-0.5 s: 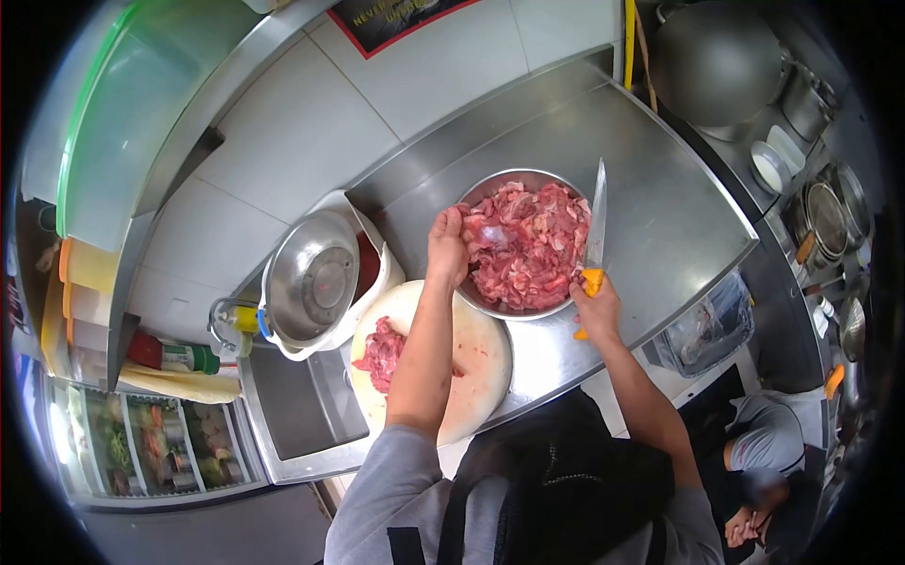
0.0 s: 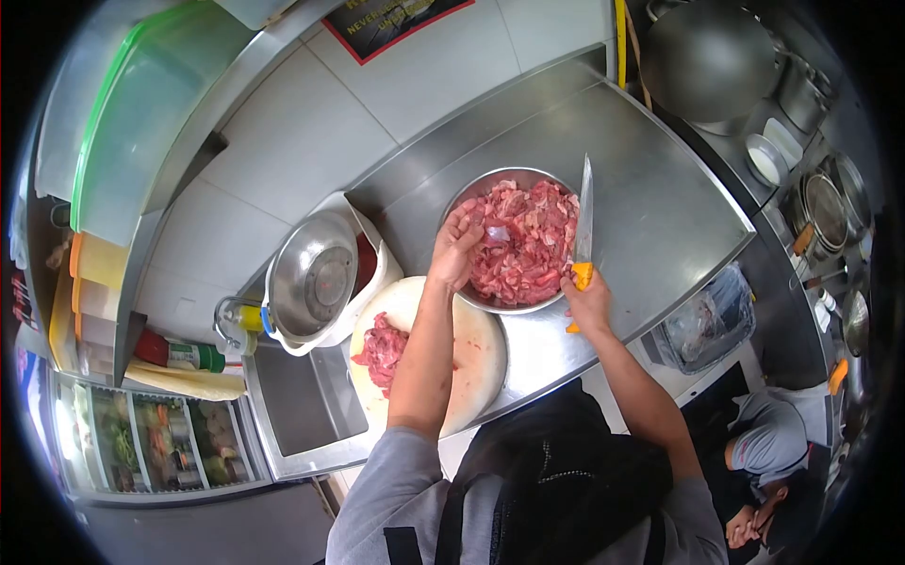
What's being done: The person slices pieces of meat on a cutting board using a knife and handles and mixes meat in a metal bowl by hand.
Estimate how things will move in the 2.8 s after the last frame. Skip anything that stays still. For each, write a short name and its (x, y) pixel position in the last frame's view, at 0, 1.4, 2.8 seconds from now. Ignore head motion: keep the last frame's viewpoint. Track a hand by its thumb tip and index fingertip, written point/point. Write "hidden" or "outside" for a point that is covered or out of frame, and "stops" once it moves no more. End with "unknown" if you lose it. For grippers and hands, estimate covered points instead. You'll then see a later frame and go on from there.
piece of raw meat: (488, 230) (437, 225) (460, 248)
left hand: (481, 226)/(475, 200) (435, 228)/(428, 223) (468, 257)/(449, 231)

